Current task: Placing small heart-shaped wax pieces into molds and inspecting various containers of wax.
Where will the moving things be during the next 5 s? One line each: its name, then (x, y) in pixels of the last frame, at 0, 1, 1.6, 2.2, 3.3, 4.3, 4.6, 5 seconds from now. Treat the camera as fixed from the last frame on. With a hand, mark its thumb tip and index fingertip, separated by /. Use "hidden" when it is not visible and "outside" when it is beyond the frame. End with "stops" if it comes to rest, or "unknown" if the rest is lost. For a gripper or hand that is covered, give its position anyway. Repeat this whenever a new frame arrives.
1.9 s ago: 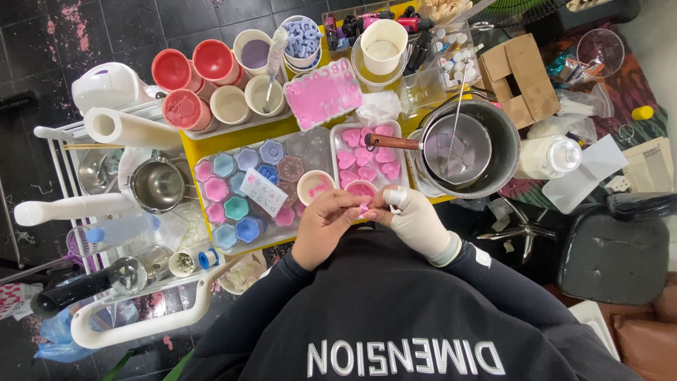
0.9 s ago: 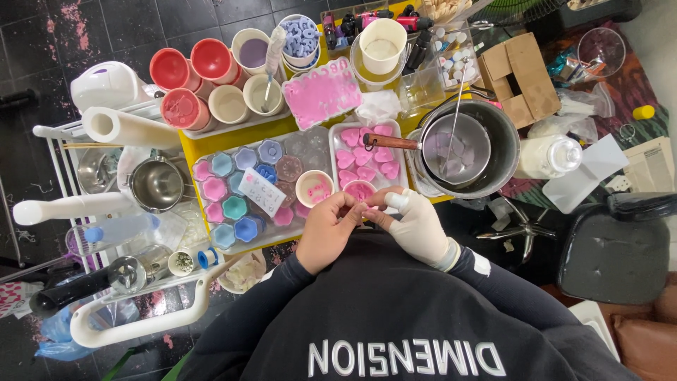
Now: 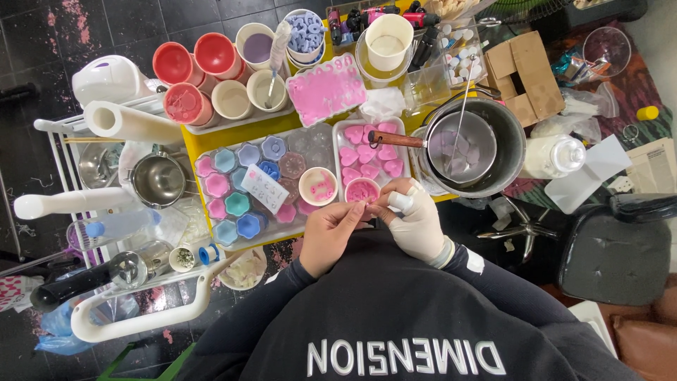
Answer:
left hand: (359, 206)/(370, 207) (357, 201)/(367, 203) (360, 203)/(363, 200) (364, 204)/(367, 209) (342, 200)/(349, 202) (296, 184)/(287, 183) (275, 192)/(234, 168) (290, 205)/(248, 173)
right hand: (370, 211)/(376, 206) (370, 218)/(375, 206) (366, 214)/(370, 207) (368, 217)/(376, 210) (369, 201)/(375, 195) (368, 196)/(378, 193) (367, 195)/(375, 193) (367, 191)/(373, 190)

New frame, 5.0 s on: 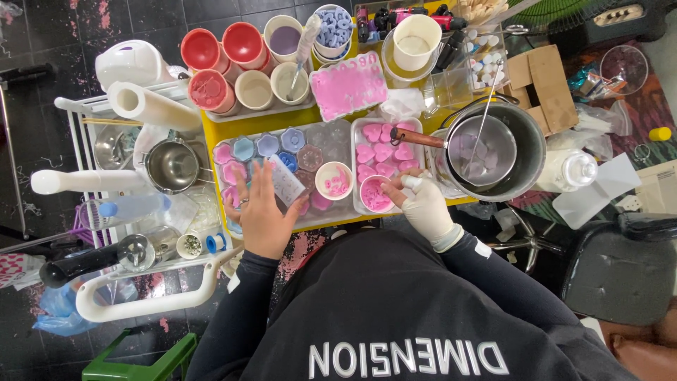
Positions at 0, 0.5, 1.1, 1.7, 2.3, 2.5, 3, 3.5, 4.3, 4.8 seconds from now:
small translucent silicone number mold: (285, 181) (280, 181) (362, 205) (391, 210) (388, 206) (386, 206) (385, 208) (376, 221) (374, 214) (376, 220)
left hand: (305, 200)/(266, 165) (300, 199)/(240, 160) (369, 229)/(325, 165) (373, 216)/(377, 207) (376, 219)/(370, 215) (376, 219)/(368, 219) (375, 217)/(372, 209) (367, 211)/(371, 206) (360, 201)/(363, 193) (369, 211)/(370, 193)
right hand: (383, 190)/(389, 190) (382, 201)/(389, 192) (381, 206)/(378, 175) (396, 206)/(397, 185) (378, 218)/(382, 189) (377, 219)/(379, 190) (378, 218)/(378, 195) (387, 204)/(386, 208) (386, 201)/(381, 211) (389, 200)/(378, 206)

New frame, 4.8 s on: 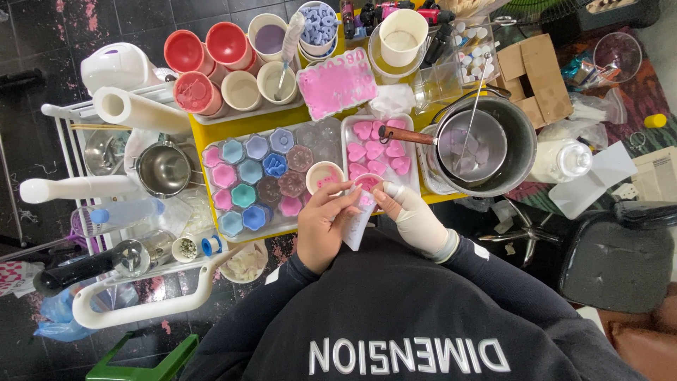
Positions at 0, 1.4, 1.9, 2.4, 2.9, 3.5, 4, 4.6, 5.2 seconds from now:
small translucent silicone number mold: (359, 217) (361, 215) (361, 215) (369, 204) (385, 200) (351, 203) (344, 213) (344, 208) (338, 208)
left hand: (356, 207)/(357, 189) (360, 213)/(363, 196) (366, 212)/(359, 199) (357, 194)/(349, 186) (361, 191)/(357, 181) (356, 207)/(357, 195) (349, 212)/(348, 201) (348, 208)/(352, 197) (342, 209)/(340, 201)
right hand: (377, 195)/(367, 201) (376, 199)/(375, 204) (375, 200)/(378, 205) (395, 195)/(393, 195) (411, 194)/(410, 197) (383, 203)/(382, 203) (382, 218)/(376, 219) (377, 215)/(375, 210) (372, 212)/(378, 203)

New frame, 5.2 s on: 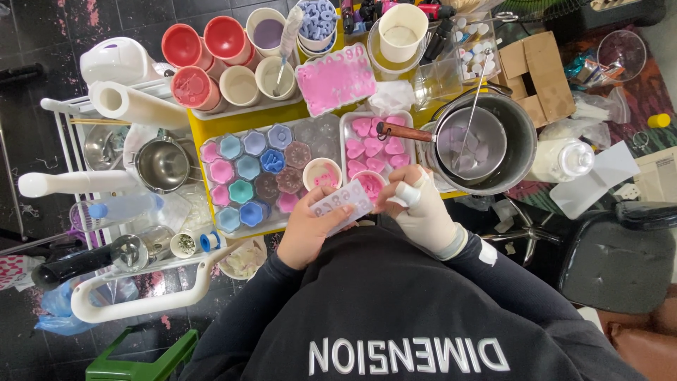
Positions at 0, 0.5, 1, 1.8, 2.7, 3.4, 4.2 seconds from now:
small translucent silicone number mold: (342, 206) (336, 203) (345, 197) (329, 198) stops
left hand: (346, 207)/(344, 199) (344, 207)/(338, 199) (354, 203)/(350, 195) (336, 202)/(331, 194) (336, 202)/(333, 193) (326, 194)/(336, 192) (323, 191)/(333, 189)
right hand: (377, 210)/(383, 201) (369, 199)/(371, 188) (370, 200)/(372, 189) (370, 191)/(374, 187) (373, 192)/(376, 183) (373, 190)/(376, 194) (372, 185)/(375, 178)

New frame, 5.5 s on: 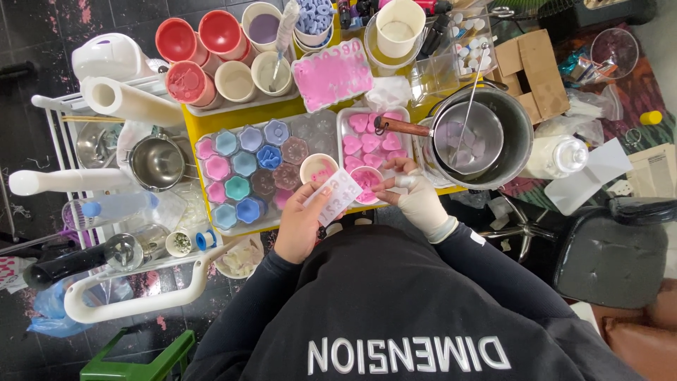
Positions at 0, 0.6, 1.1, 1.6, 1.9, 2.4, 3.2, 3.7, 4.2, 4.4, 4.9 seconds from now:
small translucent silicone number mold: (333, 196) (334, 196) (336, 196) (346, 201) (347, 204) (346, 204) (322, 195) (328, 196) stops
left hand: (325, 191)/(333, 190) (324, 191)/(333, 188) (328, 192)/(336, 190) (342, 196)/(349, 195) (344, 199)/(351, 199) (344, 199)/(351, 197) (314, 193)/(320, 187) (321, 193)/(328, 188) stops
right hand: (376, 199)/(375, 191) (371, 193)/(374, 185) (375, 181)/(371, 177) (366, 204)/(368, 195) (369, 205)/(369, 200) (368, 205)/(370, 198) (372, 189)/(379, 181) (372, 187)/(380, 180) (375, 189)/(381, 183) (375, 200)/(377, 183) (371, 194)/(379, 185)

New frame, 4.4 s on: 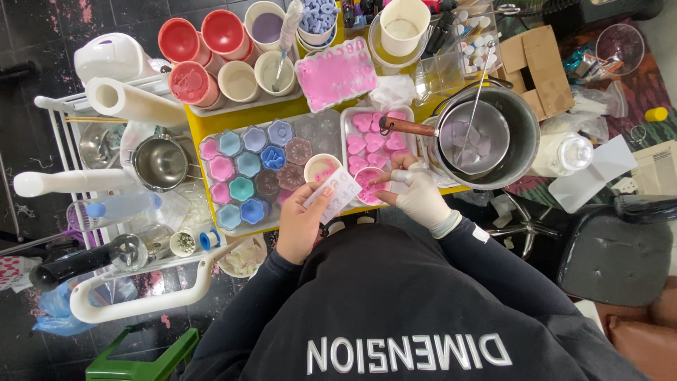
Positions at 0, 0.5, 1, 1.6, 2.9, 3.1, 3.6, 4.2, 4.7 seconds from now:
small translucent silicone number mold: (333, 195) (334, 196) (335, 196) (349, 181) (434, 84) (430, 87) (429, 83) (425, 83) (435, 79)
left hand: (326, 191)/(334, 187) (327, 193)/(334, 187) (327, 193)/(334, 186) (328, 188)/(338, 176) (352, 200)/(344, 168) (352, 203)/(341, 170) (348, 196)/(318, 155) (357, 198)/(329, 153) (367, 196)/(363, 158)
right hand: (376, 200)/(379, 183) (372, 194)/(380, 185) (379, 188)/(379, 183) (380, 205)/(374, 187) (436, 112)/(441, 62) (448, 101)/(439, 67) (448, 75)/(443, 70) (440, 67)/(437, 65) (430, 110)/(442, 64)

